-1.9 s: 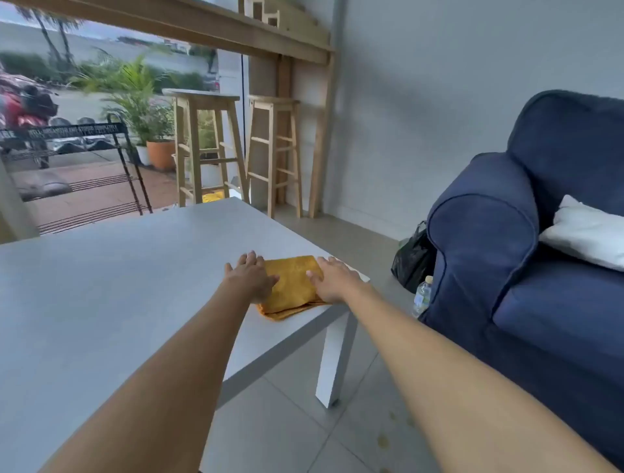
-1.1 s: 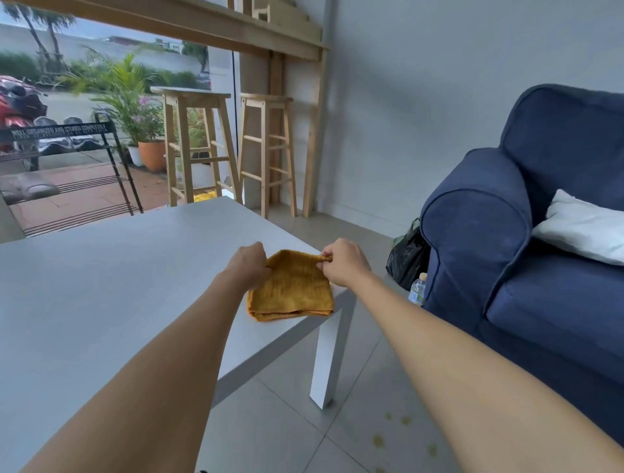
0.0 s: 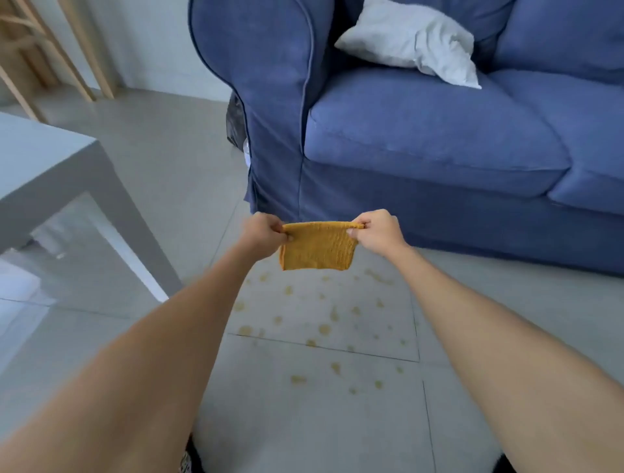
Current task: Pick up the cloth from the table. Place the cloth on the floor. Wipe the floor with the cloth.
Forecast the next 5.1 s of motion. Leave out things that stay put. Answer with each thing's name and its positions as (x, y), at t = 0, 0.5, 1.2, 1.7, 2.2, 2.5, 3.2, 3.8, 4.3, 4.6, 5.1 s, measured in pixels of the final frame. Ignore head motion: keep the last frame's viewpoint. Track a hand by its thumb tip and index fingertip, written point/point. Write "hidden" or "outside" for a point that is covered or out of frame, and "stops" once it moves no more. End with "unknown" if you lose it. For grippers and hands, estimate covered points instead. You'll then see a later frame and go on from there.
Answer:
folded yellow cloth: (318, 245) (338, 273) (335, 264) (337, 260) (287, 248) (295, 259) (262, 274) (257, 286) (284, 304) (263, 312) (315, 345)
left hand: (287, 238)/(284, 239) (318, 261)/(314, 256) (312, 241)/(311, 237) (248, 247)/(243, 234) (228, 256)/(221, 243) (225, 262)/(217, 250) (218, 277)/(214, 262) (211, 294)/(210, 277) (212, 294)/(210, 278) (217, 294)/(214, 278) (247, 299)/(243, 281)
right hand: (349, 231)/(349, 234) (360, 260)/(362, 263) (346, 249)/(348, 246) (321, 258)/(325, 241) (269, 245)/(278, 229) (278, 261)/(279, 243) (242, 275)/(248, 255) (236, 283)/(251, 264) (262, 307)/(271, 283) (240, 314)/(252, 289) (292, 346)/(303, 320)

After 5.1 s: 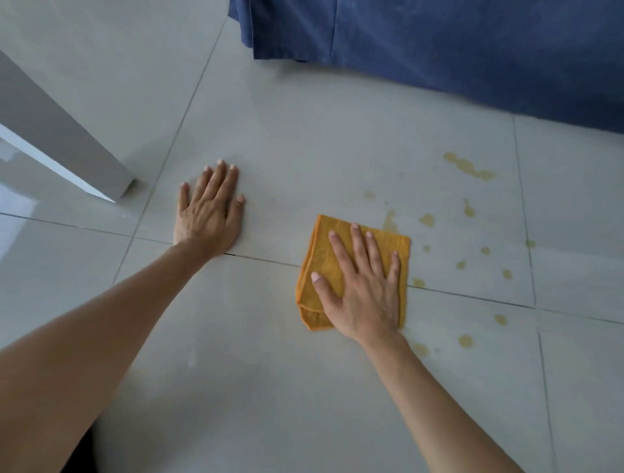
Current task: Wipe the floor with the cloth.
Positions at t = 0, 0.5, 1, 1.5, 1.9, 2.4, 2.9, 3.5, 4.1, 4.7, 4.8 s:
folded yellow cloth: (355, 274) (445, 323) (492, 286) (453, 237) (459, 169) (468, 165) (385, 115) (261, 113) (364, 129) (555, 173) (557, 179)
left hand: (240, 194)/(232, 165) (294, 199)/(286, 171) (289, 200)/(281, 176) (266, 206)/(256, 179) (265, 206)/(256, 177) (266, 206)/(256, 177) (264, 205)/(255, 173) (266, 206)/(257, 174) (267, 206)/(258, 173) (267, 209)/(256, 177) (270, 210)/(256, 181)
right hand: (319, 275)/(336, 234) (404, 320)/(423, 280) (457, 282)/(473, 247) (422, 239)/(428, 202) (428, 164)/(447, 142) (437, 163)/(455, 139) (356, 108)/(376, 86) (229, 113)/(237, 82) (335, 132)/(342, 100) (525, 166)/(545, 148) (527, 168)/(549, 152)

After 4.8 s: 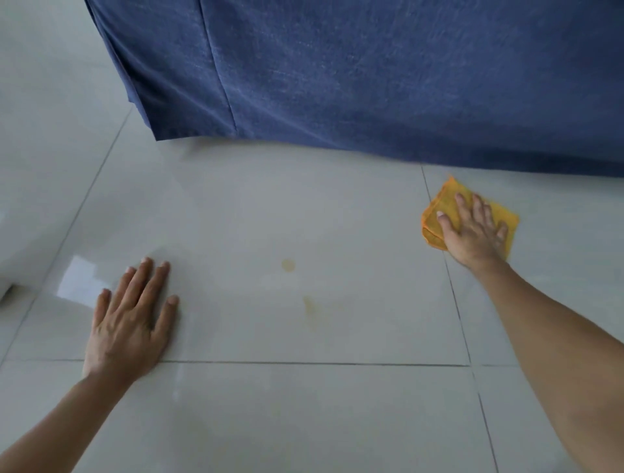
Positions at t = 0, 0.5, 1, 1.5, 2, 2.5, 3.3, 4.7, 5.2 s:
folded yellow cloth: (470, 221) (375, 224) (214, 201) (169, 231) (334, 229) (451, 250) (279, 239) (457, 304) (461, 327)
left hand: (173, 300)/(163, 266) (178, 369)/(165, 320) (183, 367)/(168, 320) (180, 365)/(163, 317) (177, 364)/(161, 313) (179, 365)/(161, 313) (166, 437)/(151, 380) (156, 434)/(144, 375) (157, 432)/(143, 373)
right hand: (441, 215)/(459, 196) (344, 218)/(363, 194) (176, 201)/(196, 170) (127, 241)/(135, 201) (303, 232)/(315, 199) (421, 246)/(441, 223) (243, 238)/(266, 207) (423, 302)/(440, 269) (426, 313)/(453, 288)

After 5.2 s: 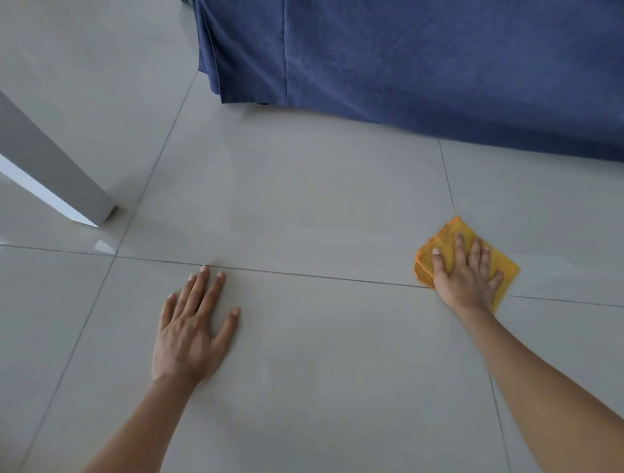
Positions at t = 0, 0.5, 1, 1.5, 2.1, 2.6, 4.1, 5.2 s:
folded yellow cloth: (465, 264) (298, 221) (256, 235) (393, 263) (529, 299) (437, 302) (302, 309) (483, 380)
left hand: (233, 311)/(219, 273) (222, 301)/(187, 268) (214, 297)/(183, 267) (259, 300)/(252, 268) (279, 300)/(269, 266) (215, 339)/(203, 297) (189, 362)/(188, 321) (271, 380)/(253, 331)
right hand: (437, 251)/(460, 237) (268, 219)/(286, 191) (225, 242)/(229, 207) (365, 266)/(375, 233) (499, 292)/(518, 271) (404, 295)/(424, 269) (268, 318)/(282, 275) (448, 373)/(467, 339)

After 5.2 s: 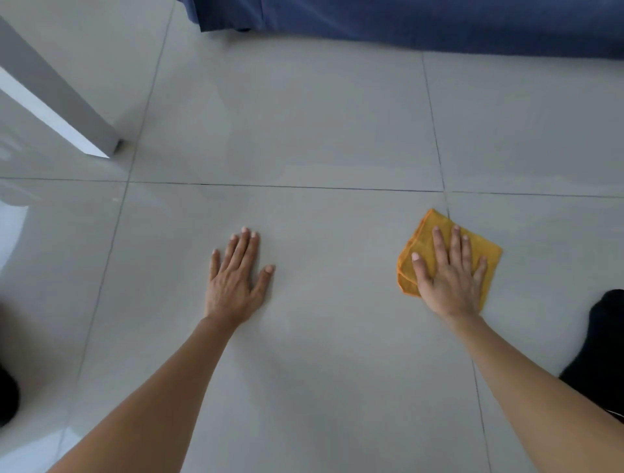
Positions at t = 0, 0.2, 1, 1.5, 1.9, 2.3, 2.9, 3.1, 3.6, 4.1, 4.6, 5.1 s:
folded yellow cloth: (449, 259) (404, 261) (221, 234) (238, 284) (361, 282) (451, 293) (328, 310) (276, 305) (232, 359) (380, 350) (305, 386) (270, 394)
left hand: (268, 266)/(252, 233) (231, 270)/(210, 236) (132, 271)/(120, 243) (142, 285)/(127, 258) (224, 312)/(213, 278) (245, 314)/(230, 278) (168, 332)/(151, 297) (159, 334)/(146, 300) (156, 334)/(145, 301) (196, 369)/(179, 332) (198, 369)/(179, 332) (226, 356)/(226, 332)
right hand: (418, 256)/(438, 231) (372, 259)/(394, 232) (185, 240)/(203, 205) (208, 295)/(215, 255) (332, 287)/(344, 252) (422, 293)/(440, 264) (294, 311)/(316, 278) (242, 311)/(263, 275) (199, 377)/(205, 329) (348, 358)/(365, 319) (266, 400)/(285, 352) (293, 354)/(302, 330)

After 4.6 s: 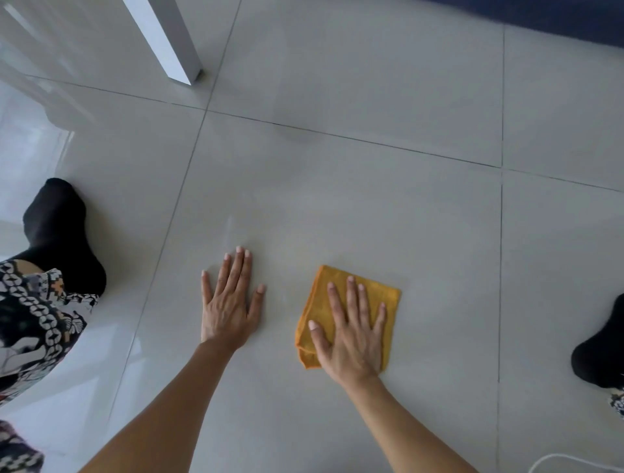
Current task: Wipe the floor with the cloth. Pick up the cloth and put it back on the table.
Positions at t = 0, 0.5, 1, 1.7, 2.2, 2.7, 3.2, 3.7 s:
folded yellow cloth: (348, 318) (321, 316) (327, 323) (356, 223) outside hidden hidden hidden
left hand: (259, 285)/(244, 253) (291, 276)/(285, 259) (295, 277)/(297, 265) (289, 179)/(295, 166) unknown
right hand: (313, 323)/(333, 288) (345, 287)/(353, 270) (363, 303)/(367, 290) (445, 191)/(441, 191) unknown

